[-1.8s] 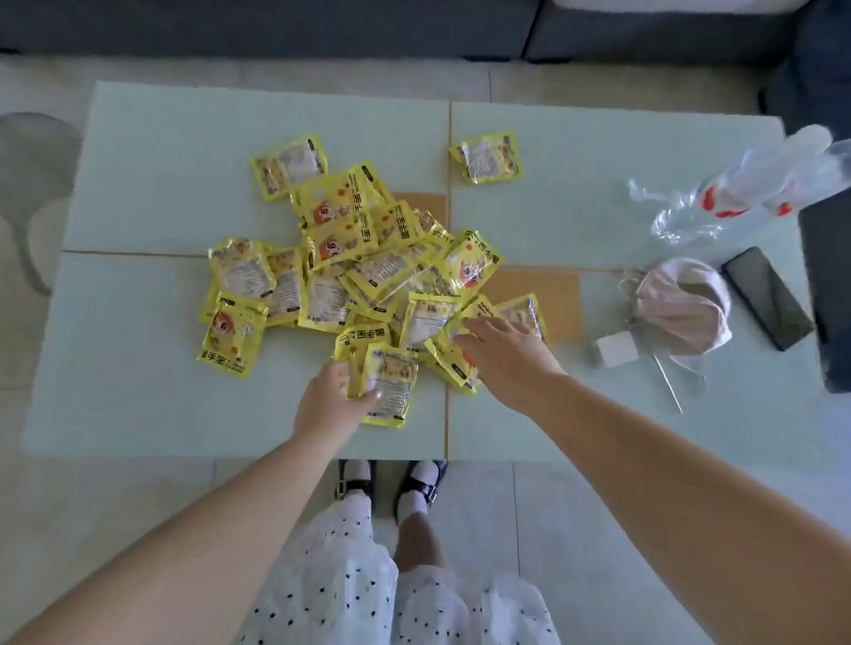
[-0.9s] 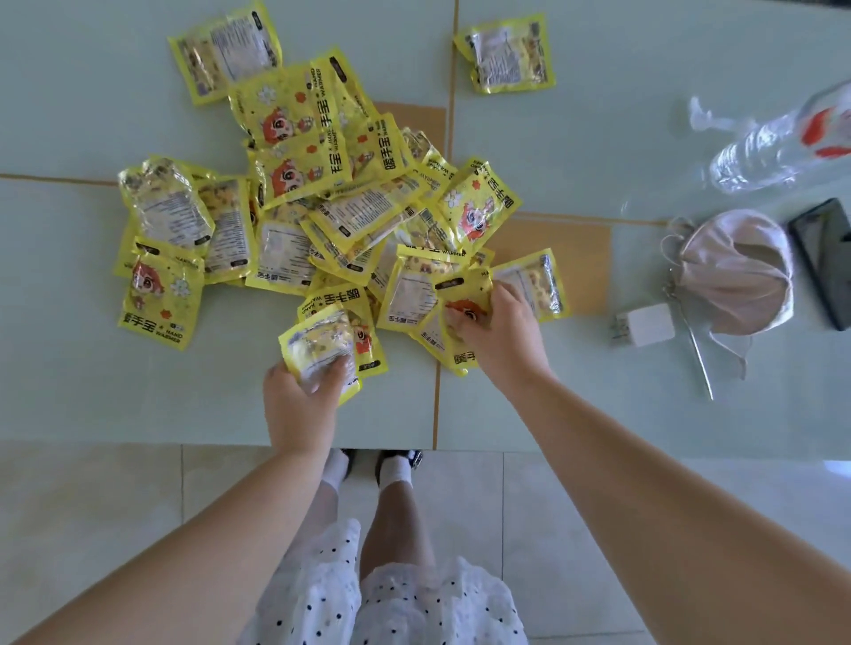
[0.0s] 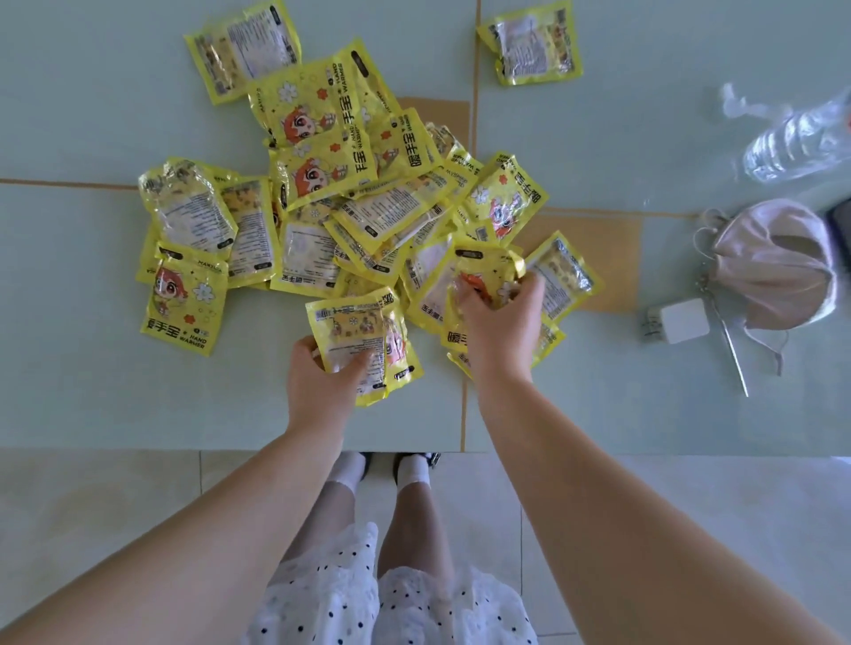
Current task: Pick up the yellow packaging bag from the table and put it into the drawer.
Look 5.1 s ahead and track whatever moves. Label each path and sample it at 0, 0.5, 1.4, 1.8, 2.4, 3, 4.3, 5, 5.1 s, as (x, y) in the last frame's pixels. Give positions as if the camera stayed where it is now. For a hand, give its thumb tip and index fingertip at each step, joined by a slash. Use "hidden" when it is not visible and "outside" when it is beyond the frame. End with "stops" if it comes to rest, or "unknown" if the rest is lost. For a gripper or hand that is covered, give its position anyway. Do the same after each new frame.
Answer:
bunch of yellow packets: (356, 342) (491, 355) (494, 343) (508, 369) outside outside outside outside outside
bunch of yellow packets: (484, 283) (586, 281) (608, 315) (657, 438) outside outside outside outside outside
left hand: (370, 349)/(339, 339) (488, 368)/(489, 369) (518, 345)/(492, 334) (550, 378)/(480, 339) outside outside outside outside outside
right hand: (461, 276)/(495, 277) (574, 297)/(583, 280) (572, 313)/(586, 309) (634, 408)/(648, 402) outside outside outside outside outside

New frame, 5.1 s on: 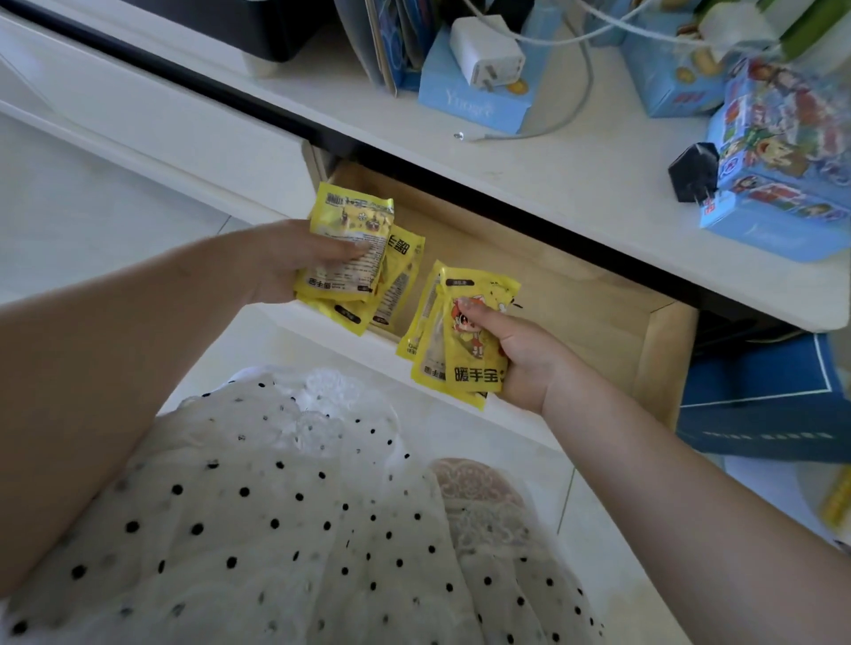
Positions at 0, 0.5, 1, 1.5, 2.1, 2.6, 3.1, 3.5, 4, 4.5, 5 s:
bunch of yellow packets: (352, 249) (345, 249) (377, 248) (390, 248) (360, 247) (360, 247) (360, 247) (360, 247) (360, 247) hidden hidden
bunch of yellow packets: (467, 332) (468, 310) (453, 290) (449, 287) (466, 293) (472, 295) (461, 283) (461, 283) (461, 283) hidden hidden
wooden drawer with white front: (512, 323) (475, 309) (475, 309) (475, 309) (475, 309) (475, 309) (475, 309) (475, 309) (475, 309) hidden hidden
left hand: (373, 253)/(370, 247) (361, 253)/(366, 248) (391, 243)/(383, 241) (389, 272)/(397, 233) (418, 323)/(456, 290) (437, 316)/(462, 277) (443, 303)/(451, 270) (81, 305)/(91, 210) unknown
right hand: (454, 304)/(445, 318) (454, 284)/(460, 289) (442, 269)/(452, 272) (446, 267)/(463, 276) (481, 275)/(488, 282) (491, 294)/(519, 300) (493, 283)/(511, 274) (310, 254)/(365, 216) unknown

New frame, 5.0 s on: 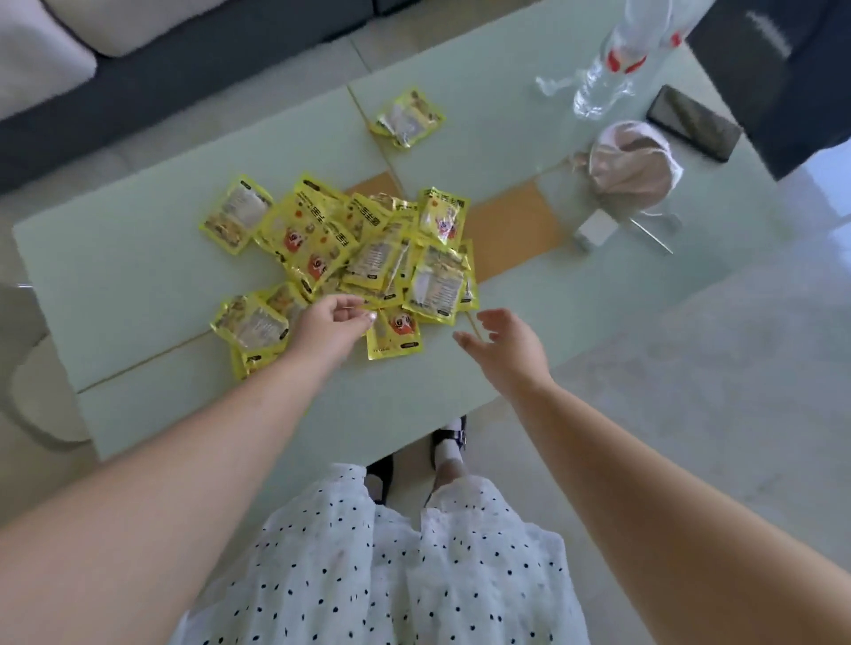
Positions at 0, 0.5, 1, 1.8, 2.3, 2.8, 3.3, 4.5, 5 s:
bunch of yellow packets: hidden (328, 242) (328, 242) (281, 223) (276, 228) (270, 221) (286, 194) (367, 313) (517, 524)
bunch of yellow packets: (436, 283) (435, 280) (458, 271) (380, 257) (378, 250) (358, 217) (346, 216) (469, 337) (593, 606)
left hand: (373, 313)/(366, 302) (345, 257)/(321, 232) (339, 254)/(313, 233) (284, 217)/(272, 222) (277, 228)/(264, 236) (275, 209)/(268, 219) (291, 181)/(277, 196) (370, 296)/(364, 298) (526, 517)/(529, 513)
right hand: (455, 328)/(477, 310) (428, 276)/(466, 268) (449, 264)/(482, 250) (369, 242)/(391, 255) (371, 242)/(383, 249) (354, 212)/(366, 215) (342, 208)/(355, 218) (473, 333)/(482, 326) (597, 608)/(604, 598)

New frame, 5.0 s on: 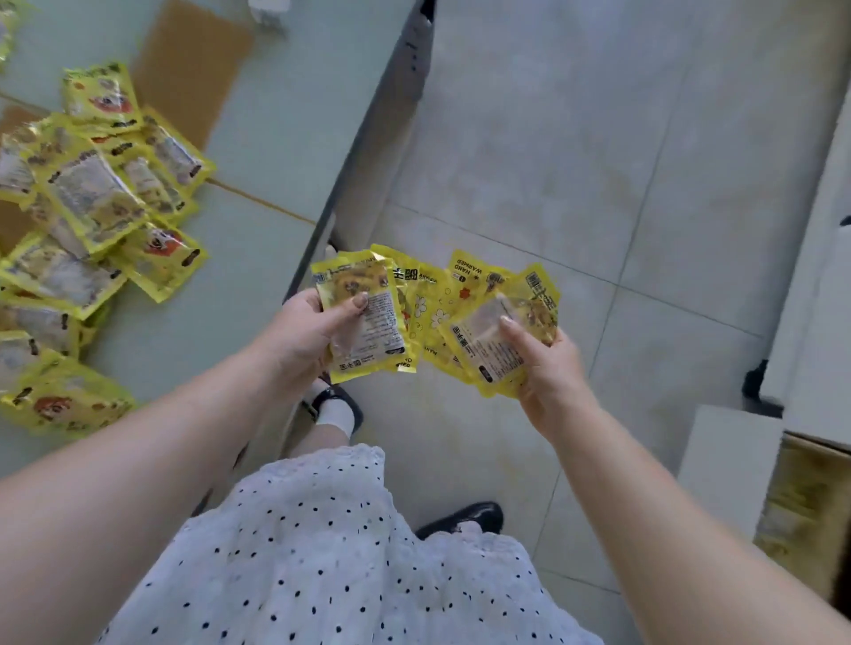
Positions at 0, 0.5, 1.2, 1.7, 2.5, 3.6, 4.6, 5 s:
bunch of yellow packets: (368, 314) (726, 544) outside (783, 537) (767, 548) (764, 568) (780, 581) (780, 581)
bunch of yellow packets: (497, 326) outside outside (789, 639) (760, 595) (758, 624) outside outside
left hand: (366, 298)/(376, 296) (763, 554)/(765, 548) outside (818, 557)/(801, 544) (783, 573)/(816, 552) (735, 585)/(755, 609) outside outside
right hand: (496, 323)/(503, 312) outside outside outside/(790, 644) (776, 593)/(762, 607) (745, 609)/(757, 623) outside outside

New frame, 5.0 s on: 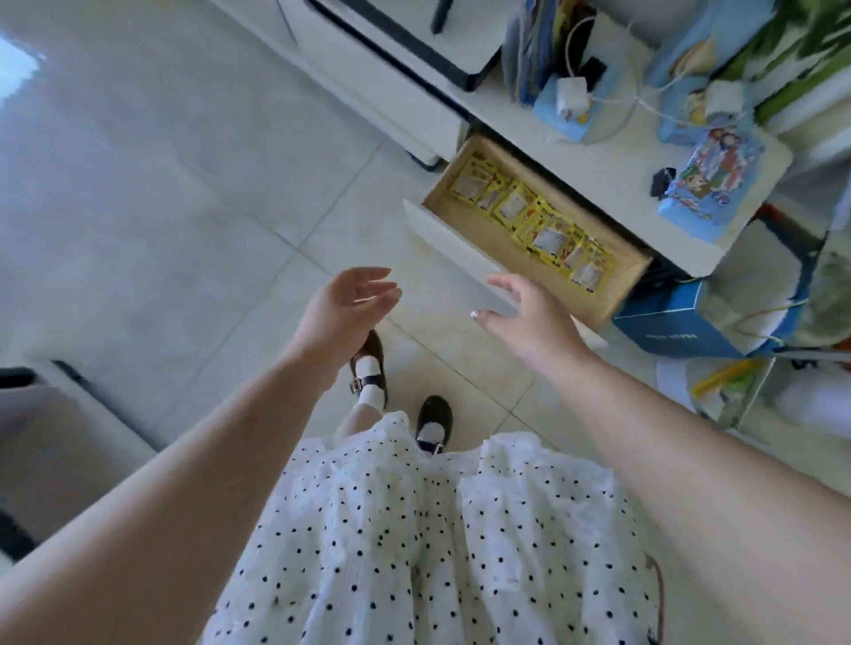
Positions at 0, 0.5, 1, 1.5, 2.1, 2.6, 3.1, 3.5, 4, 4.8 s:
left hand: (400, 294)/(392, 271) (30, 509)/(24, 488) outside outside outside outside outside outside outside outside
right hand: (473, 306)/(484, 273) (99, 471)/(108, 410) outside outside outside outside outside outside outside outside

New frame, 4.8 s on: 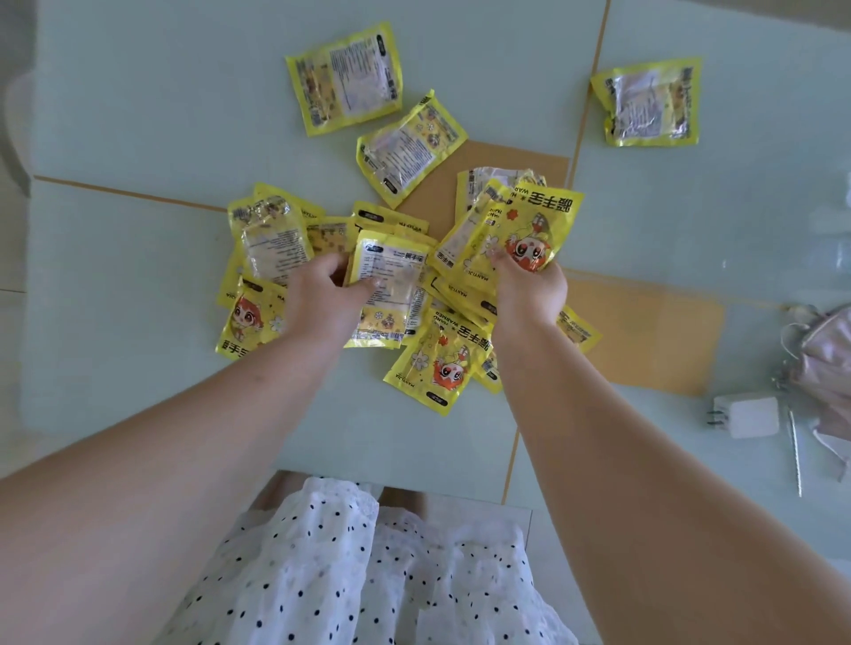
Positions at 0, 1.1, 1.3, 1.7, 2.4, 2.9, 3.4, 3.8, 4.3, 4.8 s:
bunch of yellow packets: (387, 286) (393, 330) (414, 422) outside outside outside outside outside outside outside
bunch of yellow packets: (517, 243) (547, 375) (551, 506) outside outside outside outside outside outside outside
left hand: (379, 271)/(373, 266) (387, 305)/(392, 285) (420, 396)/(425, 365) outside/(437, 613) outside outside outside outside outside outside
right hand: (492, 239)/(509, 248) (521, 379)/(529, 358) (528, 501)/(541, 478) outside outside outside outside outside outside outside

